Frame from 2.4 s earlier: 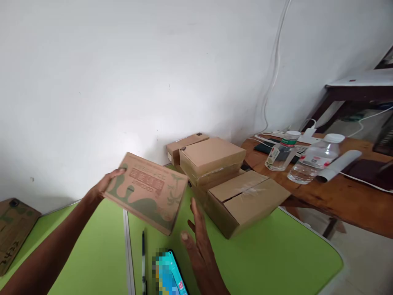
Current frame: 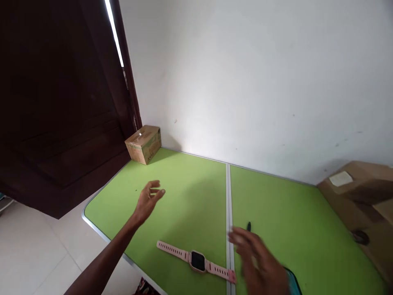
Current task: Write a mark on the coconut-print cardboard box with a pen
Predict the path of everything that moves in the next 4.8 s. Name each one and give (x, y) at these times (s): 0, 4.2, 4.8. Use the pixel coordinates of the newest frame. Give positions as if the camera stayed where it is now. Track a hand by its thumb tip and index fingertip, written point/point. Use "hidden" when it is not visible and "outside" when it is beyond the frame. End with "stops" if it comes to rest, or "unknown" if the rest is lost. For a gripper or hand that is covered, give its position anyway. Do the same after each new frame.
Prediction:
coconut-print cardboard box marked 2422: (144, 144) (205, 233) (200, 200)
right hand: (237, 239)/(231, 234) (303, 251)/(267, 206) (222, 245)/(268, 201)

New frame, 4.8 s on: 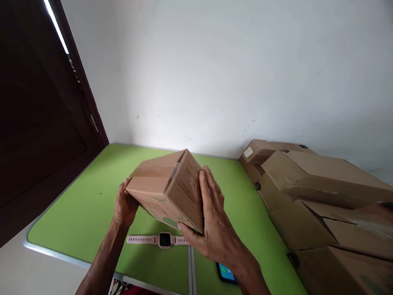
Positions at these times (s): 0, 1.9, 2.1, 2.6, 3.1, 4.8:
coconut-print cardboard box marked 2422: (167, 190) (177, 186) (174, 190) (172, 190) (166, 192) (164, 191)
pen with black grip: hidden (199, 226) (199, 226) (199, 226) (199, 226) (201, 214)
left hand: (128, 178)/(136, 180) (152, 208)/(139, 192) (146, 203)/(138, 196) (164, 172)/(164, 152) (164, 169)/(167, 149) (152, 167)/(148, 151)
right hand: (180, 218)/(204, 173) (211, 191)/(208, 164) (205, 187)/(203, 163) (195, 192)/(189, 162) (192, 195)/(184, 168) (210, 214)/(201, 214)

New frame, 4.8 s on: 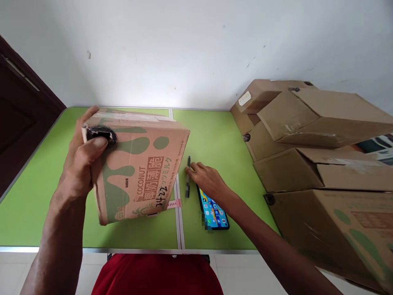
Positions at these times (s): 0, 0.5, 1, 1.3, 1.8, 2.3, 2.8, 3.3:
coconut-print cardboard box marked 2422: (136, 168) (138, 167) (139, 165) (135, 158) (139, 163) (138, 163) (142, 164) (141, 168)
pen with black grip: (188, 176) (208, 166) (125, 194) (109, 176) (113, 170) (128, 183) (122, 183) hidden
right hand: (197, 173)/(188, 173) (215, 152)/(210, 159) (146, 182)/(128, 168) (140, 172)/(122, 162) (148, 160)/(135, 145) (153, 166)/(136, 158) (138, 168)/(118, 164) (157, 148)/(151, 127)

